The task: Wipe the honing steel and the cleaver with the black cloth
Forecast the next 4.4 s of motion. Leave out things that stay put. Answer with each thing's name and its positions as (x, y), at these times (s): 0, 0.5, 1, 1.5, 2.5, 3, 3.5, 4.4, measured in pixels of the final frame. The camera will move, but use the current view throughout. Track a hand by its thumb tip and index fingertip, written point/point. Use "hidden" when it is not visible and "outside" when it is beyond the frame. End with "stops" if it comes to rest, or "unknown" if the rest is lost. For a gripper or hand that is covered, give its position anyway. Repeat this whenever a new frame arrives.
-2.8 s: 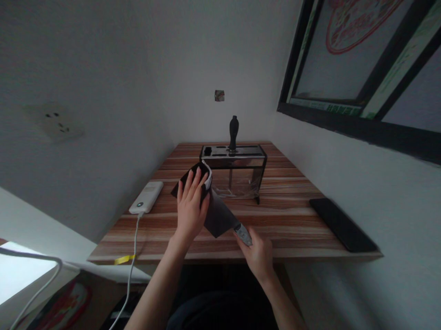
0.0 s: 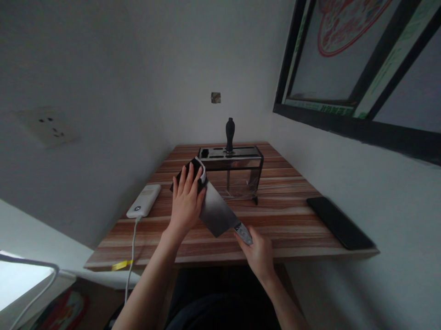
black cloth with white edge: (189, 177) (204, 196) (230, 228) (228, 228) (189, 178) (203, 191) (231, 226) (225, 220)
left hand: (203, 188)/(202, 169) (217, 209)/(221, 191) (237, 244)/(248, 226) (239, 245)/(246, 225) (202, 187)/(203, 168) (215, 204)/(219, 185) (244, 244)/(248, 223) (238, 238)/(242, 216)
right hand: (237, 232)/(242, 240) (238, 232)/(243, 239) (246, 238)/(239, 231) (245, 237)/(239, 231) (237, 234)/(244, 242) (238, 233)/(243, 240) (245, 236)/(240, 231) (243, 236)/(240, 232)

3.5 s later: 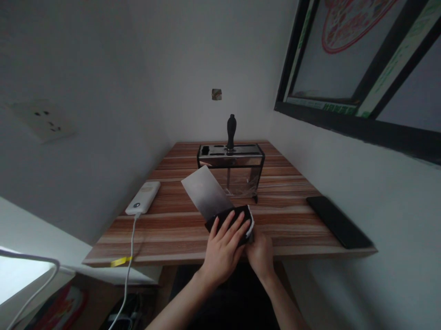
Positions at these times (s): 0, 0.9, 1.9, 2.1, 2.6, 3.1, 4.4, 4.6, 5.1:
black cloth with white edge: (231, 224) (225, 218) (194, 177) (202, 188) (230, 226) (231, 227) (196, 178) (205, 191) (229, 224)
left hand: (244, 242)/(248, 221) (238, 236)/(242, 214) (208, 189)/(210, 170) (215, 202)/(219, 183) (243, 245)/(249, 224) (244, 248)/(250, 227) (211, 190)/(213, 171) (218, 204)/(222, 186) (237, 240)/(246, 221)
right hand: (245, 234)/(240, 229) (242, 234)/(240, 230) (237, 232)/(244, 240) (237, 231)/(244, 239) (245, 235)/(240, 232) (248, 235)/(241, 234) (237, 230)/(243, 239) (237, 230)/(243, 237) (244, 232)/(241, 228)

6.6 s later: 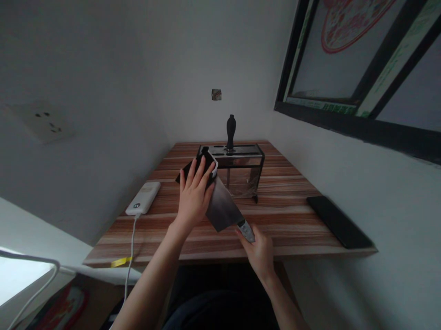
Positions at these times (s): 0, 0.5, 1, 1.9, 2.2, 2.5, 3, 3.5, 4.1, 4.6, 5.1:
black cloth with white edge: (198, 171) (207, 188) (232, 225) (224, 211) (208, 188) (209, 188) (211, 189) (232, 226) (232, 223) (209, 198) (192, 173)
left hand: (212, 184)/(214, 165) (220, 201)/(225, 183) (239, 243)/(250, 224) (234, 227)/(242, 208) (220, 202)/(225, 183) unknown
right hand: (238, 230)/(245, 237) (238, 230)/(243, 236) (246, 234)/(241, 228) (241, 231)/(241, 231) (238, 230)/(243, 237) (237, 231)/(244, 238) (238, 230)/(244, 236) (247, 234)/(240, 229) (247, 235)/(241, 227) (237, 231)/(243, 237) (237, 231)/(244, 239)

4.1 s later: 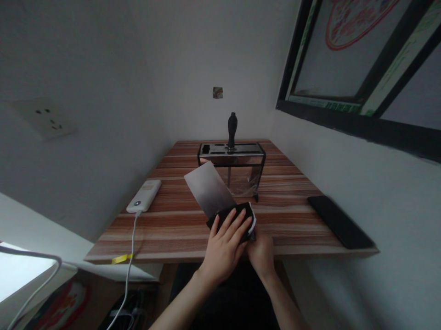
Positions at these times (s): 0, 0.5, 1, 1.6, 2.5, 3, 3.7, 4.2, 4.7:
black cloth with white edge: (232, 222) (210, 197) (193, 171) (214, 200) (232, 224) (207, 185) (197, 172) (223, 210) (233, 225)
left hand: (247, 241)/(251, 219) (221, 211)/(228, 192) (206, 180)/(208, 161) (225, 214)/(231, 196) (245, 243)/(250, 221) (219, 199)/(225, 181) (211, 184)/(212, 164) (234, 225)/(242, 206) (246, 243)/(251, 223)
right hand: (248, 234)/(241, 226) (237, 230)/(244, 236) (237, 230)/(244, 238) (239, 230)/(243, 234) (247, 234)/(241, 226) (238, 230)/(244, 236) (237, 231)/(244, 236) (241, 230)/(242, 231) (247, 234)/(241, 230)

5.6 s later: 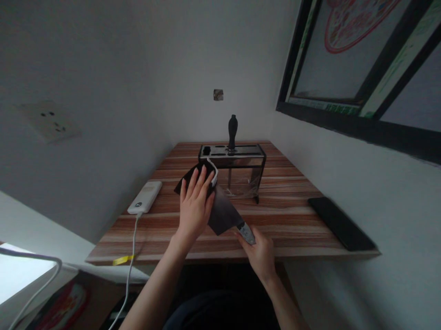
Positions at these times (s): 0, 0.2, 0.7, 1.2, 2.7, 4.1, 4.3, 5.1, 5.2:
steel cleaver: (217, 207) (216, 208) (213, 210) (216, 204) (199, 229) (206, 210) (202, 207) (210, 201) (210, 201)
black cloth with white edge: (197, 180) (191, 173) (163, 184) (204, 246) (207, 241) (169, 233) (180, 231) (224, 220) (222, 216)
left hand: (211, 192)/(214, 173) (203, 181)/(204, 162) (158, 185)/(164, 176) (192, 241)/(199, 229) (190, 228)/(195, 211) (169, 241)/(173, 228) unknown
right hand: (238, 233)/(244, 239) (237, 233)/(244, 240) (235, 233)/(241, 236) (236, 229)/(244, 233) (244, 259)/(242, 221) (231, 240)/(237, 244) (229, 240)/(233, 242) (236, 240)/(234, 240) (235, 239)/(234, 240)

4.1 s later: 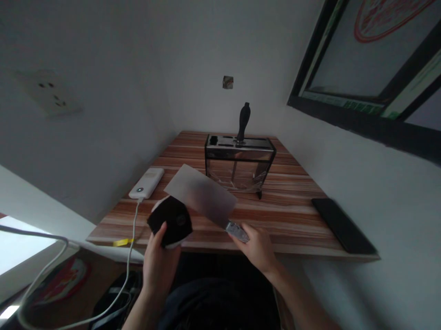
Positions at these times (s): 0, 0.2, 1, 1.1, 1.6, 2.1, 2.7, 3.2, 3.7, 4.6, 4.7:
steel cleaver: (208, 201) (205, 197) (213, 193) (213, 192) (218, 190) stops
black cloth with white edge: (170, 221) (181, 219) (227, 212) (226, 208) (212, 180) (191, 158) (225, 200) (234, 212) (233, 201) (191, 160) (193, 163)
right hand: (232, 233)/(238, 237) (229, 232)/(233, 235) (237, 233)/(235, 233) (236, 232)/(235, 233) (236, 230)/(238, 236) (237, 230)/(239, 237) (238, 231)/(238, 234) (245, 231)/(239, 235) (241, 230)/(238, 234) (237, 230)/(239, 237) (237, 230)/(239, 237)

